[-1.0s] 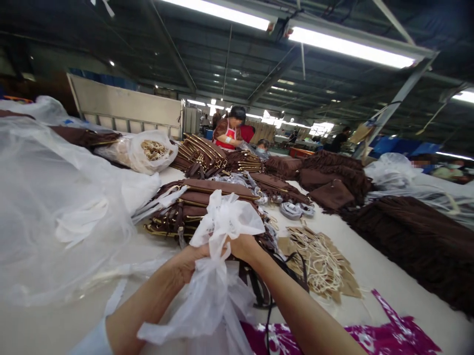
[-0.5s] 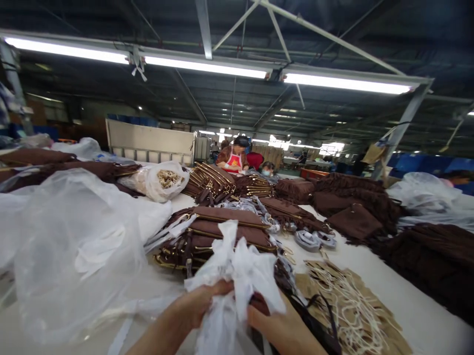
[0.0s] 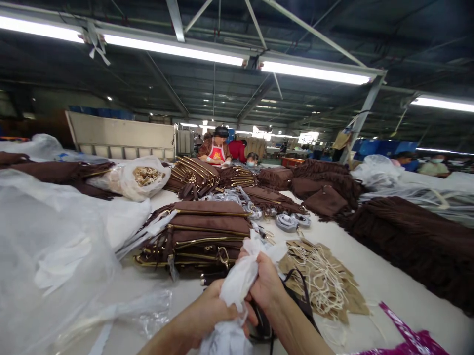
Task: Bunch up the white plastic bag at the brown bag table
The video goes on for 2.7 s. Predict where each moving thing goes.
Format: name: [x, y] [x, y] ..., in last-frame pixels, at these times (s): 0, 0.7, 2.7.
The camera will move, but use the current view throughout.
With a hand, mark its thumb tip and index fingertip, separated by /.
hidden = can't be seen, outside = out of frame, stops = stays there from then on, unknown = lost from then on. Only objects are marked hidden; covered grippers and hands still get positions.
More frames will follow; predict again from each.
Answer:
white plastic bag: [236, 296] [213, 284] [226, 261]
left hand: [252, 312]/[249, 303] [227, 273]/[225, 287] [246, 306]/[253, 278]
right hand: [242, 239]/[247, 250] [277, 252]/[273, 243] [241, 240]/[238, 250]

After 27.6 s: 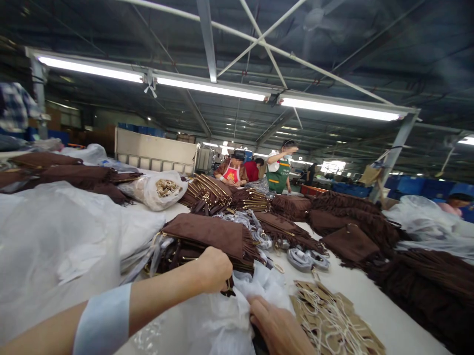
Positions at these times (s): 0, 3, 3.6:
white plastic bag: [236, 316] [265, 312] [265, 312]
dark bag strap: hidden [250, 315] [262, 328]
right hand: [256, 318]/[249, 321] [371, 327]/outside [252, 304]/[247, 301]

